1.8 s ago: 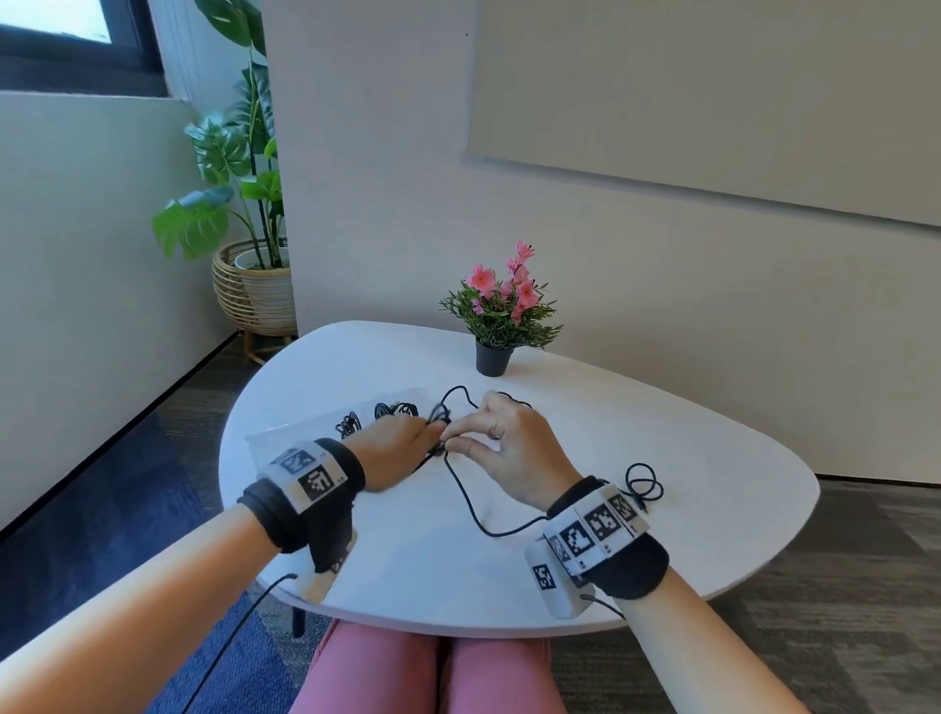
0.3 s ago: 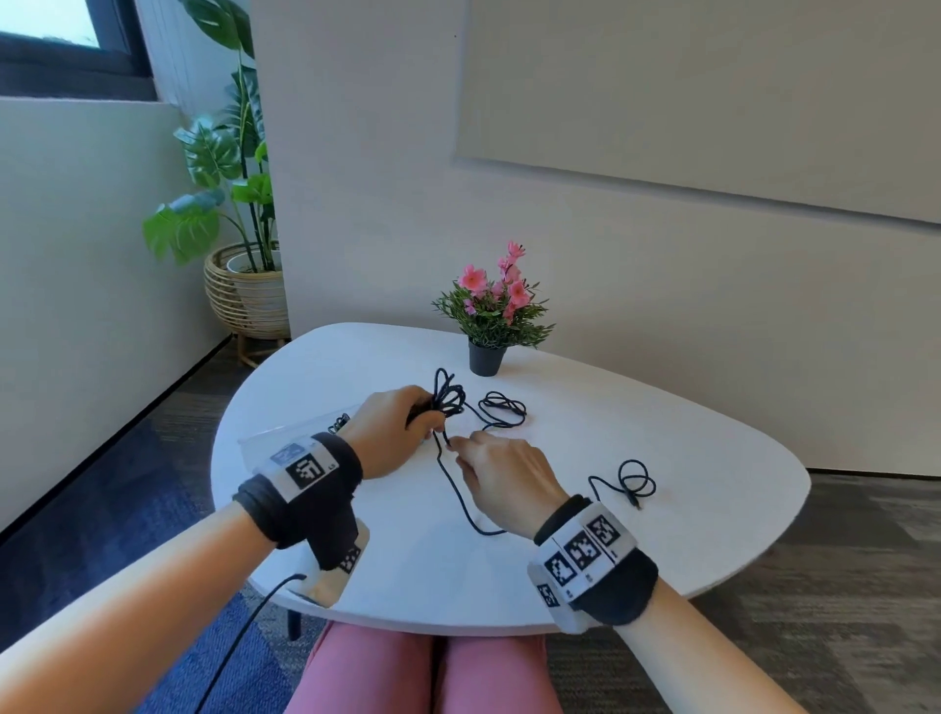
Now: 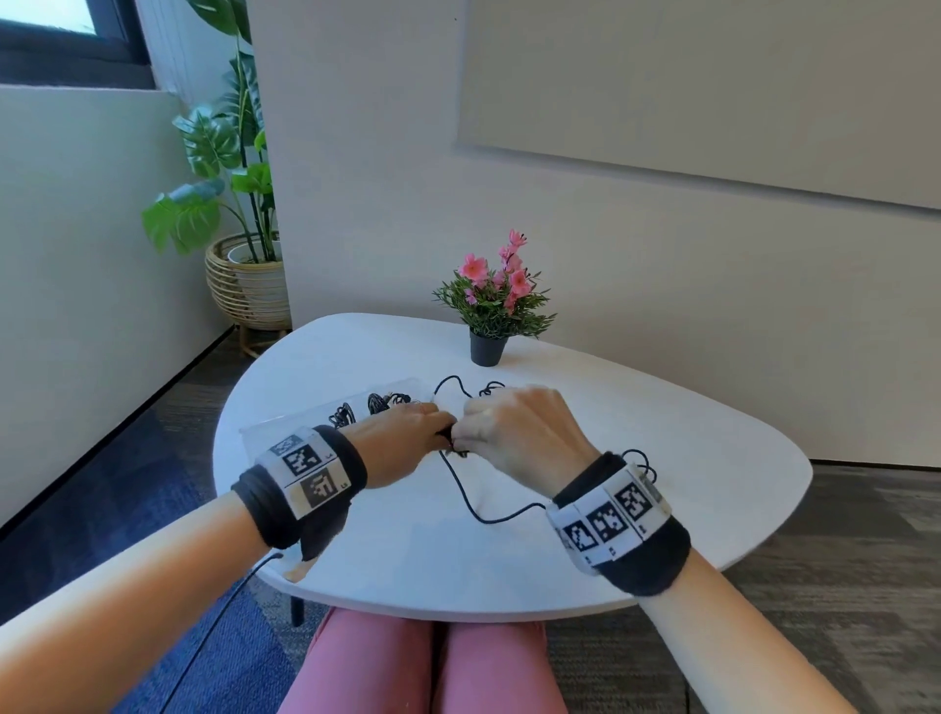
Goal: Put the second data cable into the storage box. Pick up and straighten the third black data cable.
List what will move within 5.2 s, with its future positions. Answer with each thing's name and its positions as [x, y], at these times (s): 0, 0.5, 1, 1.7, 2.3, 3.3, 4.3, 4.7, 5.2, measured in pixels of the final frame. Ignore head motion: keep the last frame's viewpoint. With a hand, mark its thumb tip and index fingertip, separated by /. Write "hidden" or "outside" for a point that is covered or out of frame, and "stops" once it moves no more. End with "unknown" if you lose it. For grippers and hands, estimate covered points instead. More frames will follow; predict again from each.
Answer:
coiled black data cable: [448, 436] [471, 398] [449, 364] [422, 366] [409, 373] [406, 388] [356, 423] [332, 386] [296, 411]
left hand: [445, 431]/[450, 437] [446, 399]/[462, 407] [431, 358]/[446, 381] [418, 366]/[434, 357] [407, 383]/[409, 360] [410, 406]/[419, 388] [365, 443]/[378, 423] [341, 428]/[332, 393] [269, 469]/[270, 455]
right hand: [455, 449]/[464, 454] [483, 386]/[476, 381] [452, 394]/[451, 401] [438, 401]/[433, 352] [422, 392]/[416, 399] [420, 400]/[428, 405] [370, 426]/[391, 406] [357, 389]/[360, 374] [299, 403]/[307, 389]

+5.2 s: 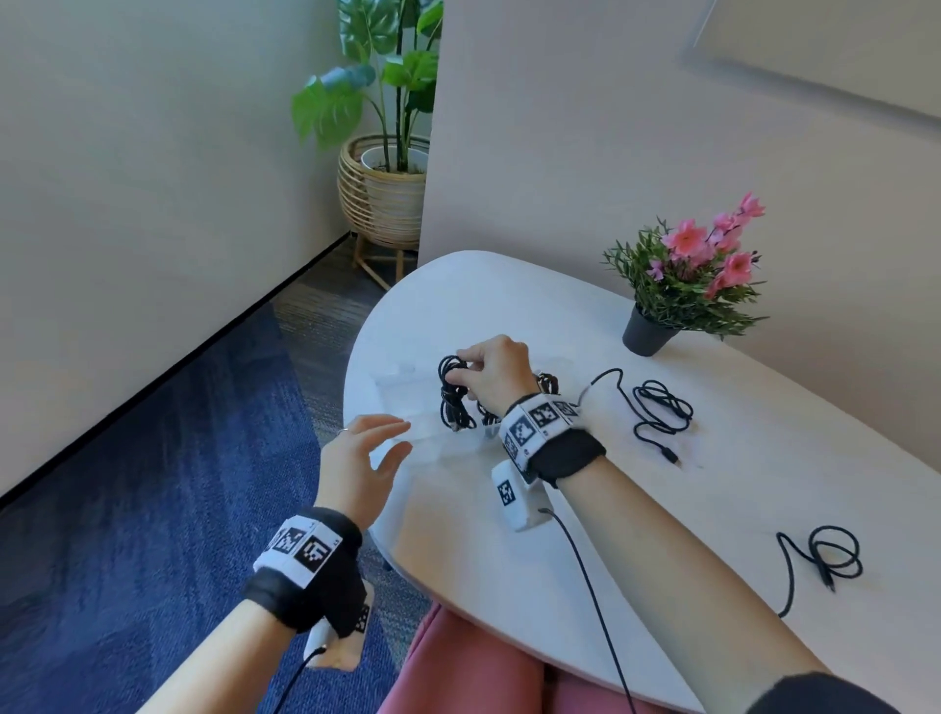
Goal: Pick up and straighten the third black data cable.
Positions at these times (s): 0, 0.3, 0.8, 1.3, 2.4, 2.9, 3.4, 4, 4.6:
left hand: [408, 444]/[410, 427] [409, 445]/[412, 430] [412, 444]/[416, 435] [461, 432]/[460, 419] [438, 432]/[454, 427] [437, 435]/[452, 431] [436, 434]/[450, 431] [439, 433]/[456, 430] [455, 450]/[469, 432]
right hand: [448, 373]/[457, 355] [441, 387]/[456, 394] [443, 398]/[465, 403] [525, 391]/[527, 390] [534, 385]/[535, 398] [526, 391]/[538, 398] [534, 391]/[537, 394] [541, 381]/[542, 394] [595, 442]/[627, 423]

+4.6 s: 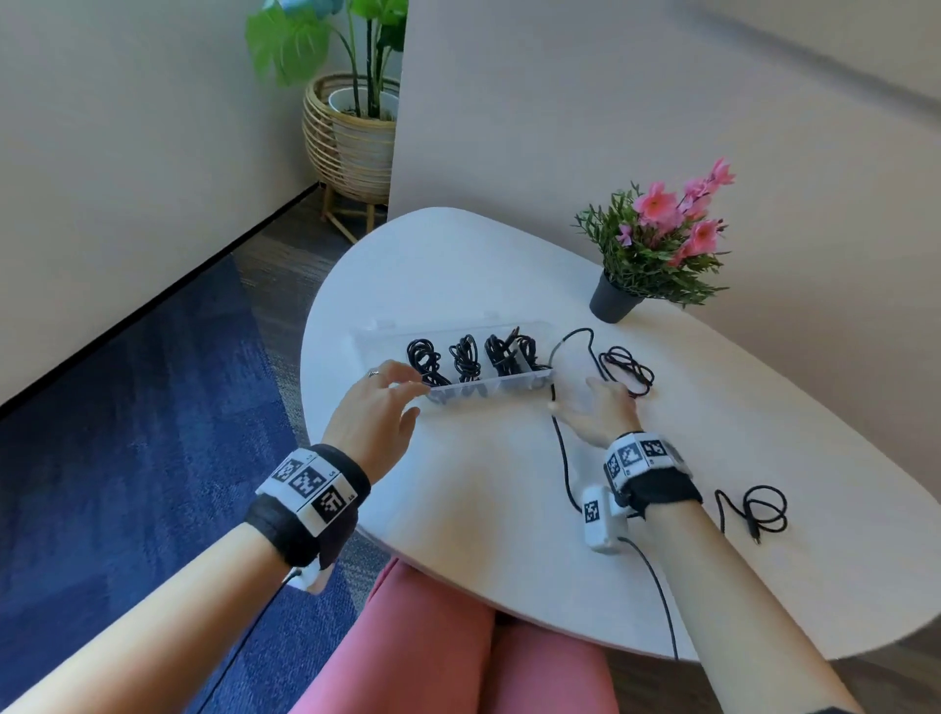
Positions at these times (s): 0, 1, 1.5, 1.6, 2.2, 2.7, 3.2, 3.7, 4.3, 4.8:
long black data cable: [566, 456] [761, 393] [728, 405] [726, 375] [889, 360] [668, 473] [726, 261] [851, 171] [815, 105] [902, 274]
left hand: [412, 409]/[427, 392] [616, 435]/[595, 438] [729, 412]/[736, 404] [736, 383]/[737, 383] [526, 412]/[526, 429] [653, 380]/[658, 369] [675, 366]/[588, 264] [611, 272]/[640, 300] [693, 348]/[643, 291] [685, 666]/[707, 666]
right hand: [553, 405]/[586, 387] outside [789, 430]/[770, 390] [805, 411]/[763, 415] outside [771, 368]/[749, 347] [756, 298]/[743, 320] outside/[912, 176] [894, 50]/[857, 52] outside

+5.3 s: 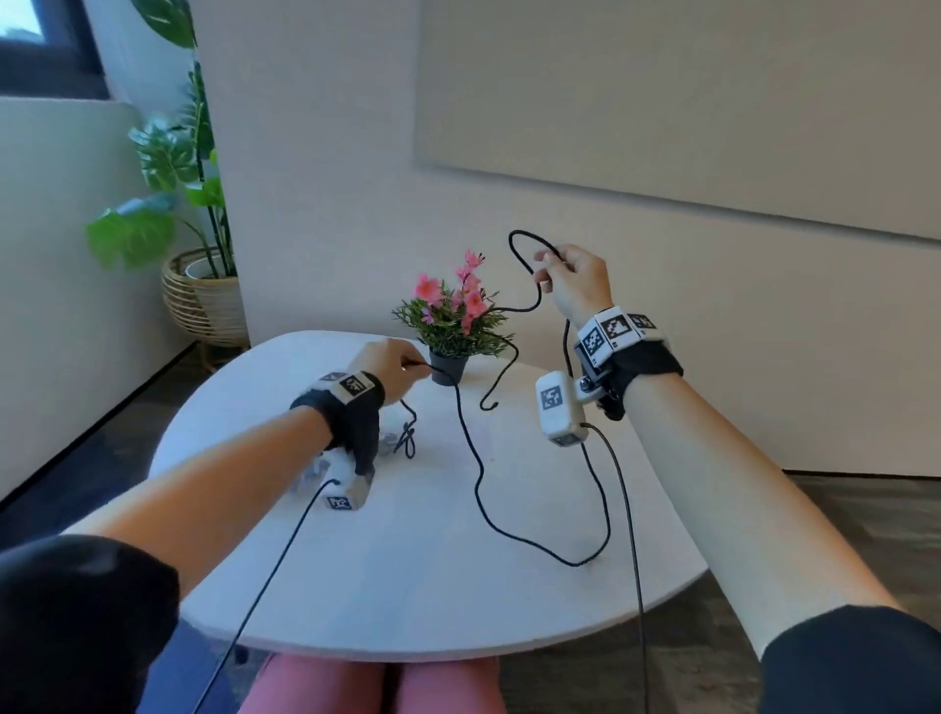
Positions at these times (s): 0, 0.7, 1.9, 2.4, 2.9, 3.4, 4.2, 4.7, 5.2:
long black data cable: [529, 383] [498, 290] [477, 368] [466, 359] [491, 329] [484, 333] [423, 353] [382, 367] [398, 325]
left hand: [430, 366]/[426, 369] [408, 301]/[400, 329] [322, 262]/[353, 268] [424, 284]/[423, 267] [325, 239]/[322, 261] [312, 307]/[350, 323] [291, 225]/[317, 252] [344, 231]/[351, 257] [344, 248]/[336, 270]
right hand: [549, 257]/[533, 261] [529, 255]/[520, 272] [474, 324]/[466, 339] [452, 310]/[442, 332] [530, 308]/[516, 319] [521, 300]/[505, 307] [445, 367]/[435, 387] [368, 341]/[358, 335] [404, 312]/[389, 299]

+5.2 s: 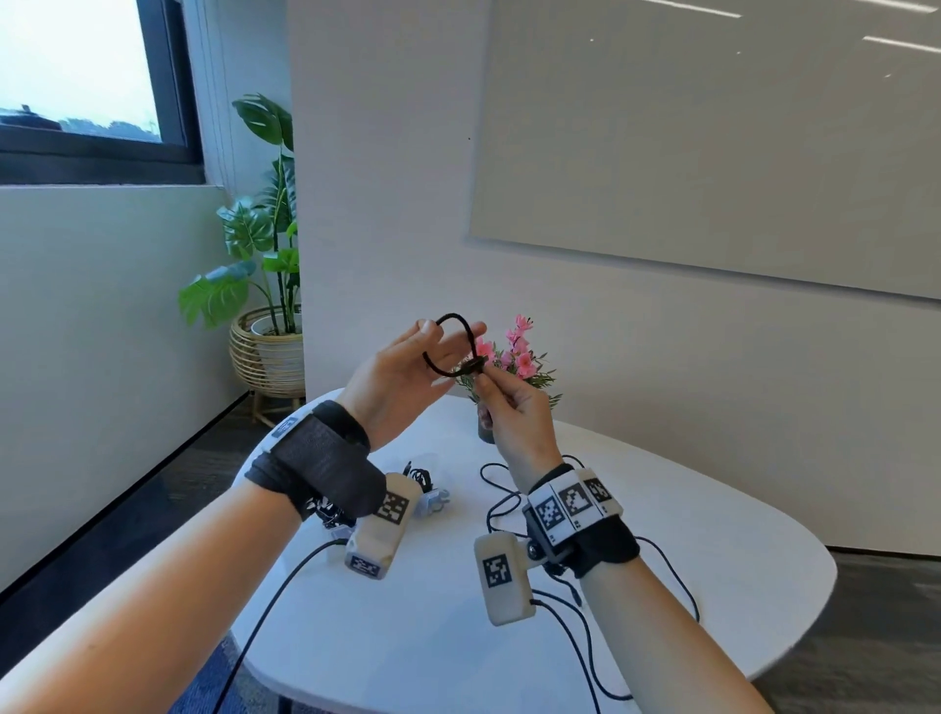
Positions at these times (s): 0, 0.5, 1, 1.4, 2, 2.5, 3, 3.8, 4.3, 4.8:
long black data cable: [478, 390] [467, 408] [479, 415] [444, 441] [472, 397] [487, 449] [475, 421] [423, 433] [472, 433] [414, 400]
left hand: [440, 324]/[433, 343] [474, 367]/[480, 381] [478, 365]/[487, 388] [446, 352]/[468, 378] [487, 399]/[471, 430] [481, 441]/[459, 461] [484, 428]/[471, 452] [408, 376]/[410, 390] [469, 427]/[456, 464] [401, 360]/[426, 381]
right hand: [479, 377]/[465, 365] [480, 345]/[479, 339] [481, 341]/[472, 332] [491, 352]/[481, 355] [463, 391]/[477, 398] [461, 409]/[469, 433] [460, 386]/[466, 405] [434, 464]/[429, 474] [466, 409]/[463, 404] [441, 442]/[440, 454]

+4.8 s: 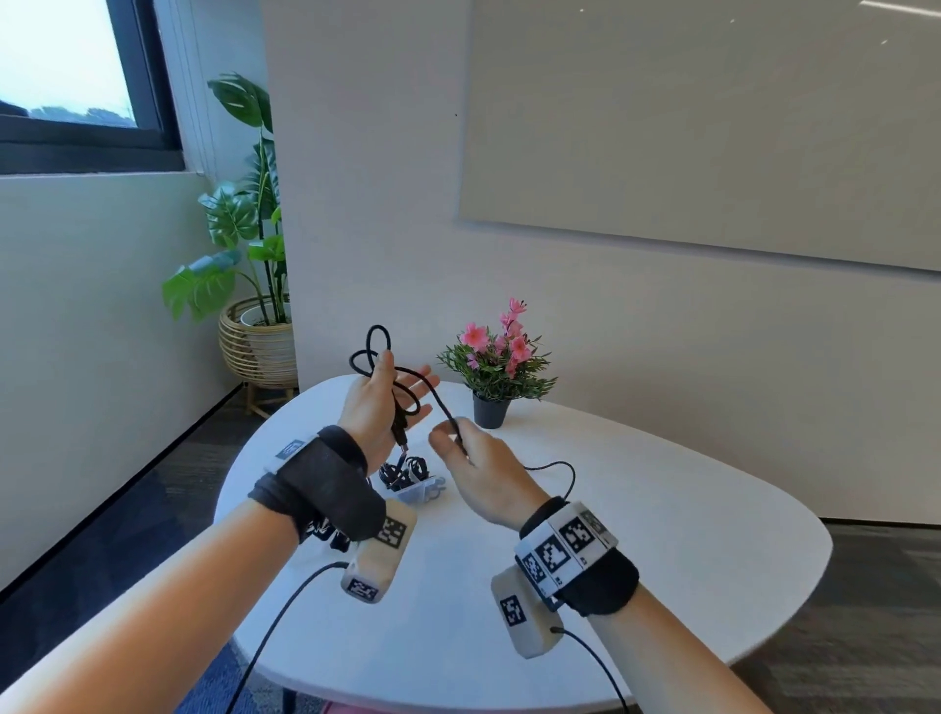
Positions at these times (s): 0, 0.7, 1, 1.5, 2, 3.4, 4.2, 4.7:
long black data cable: [404, 389] [428, 409] [378, 389] [456, 425] [417, 397] [417, 383] [421, 380] [432, 382]
left hand: [390, 348]/[416, 369] [428, 378]/[459, 385] [369, 337]/[387, 353] [479, 430]/[443, 462] [407, 350]/[422, 384] [420, 350]/[439, 375] [425, 343]/[432, 372] [437, 347]/[440, 369]
right hand: [433, 431]/[433, 443] [431, 406]/[451, 443] [441, 442]/[445, 471] [455, 385]/[461, 385] [454, 410]/[433, 409] [464, 387]/[449, 388] [442, 385]/[444, 392] [450, 345]/[441, 332]

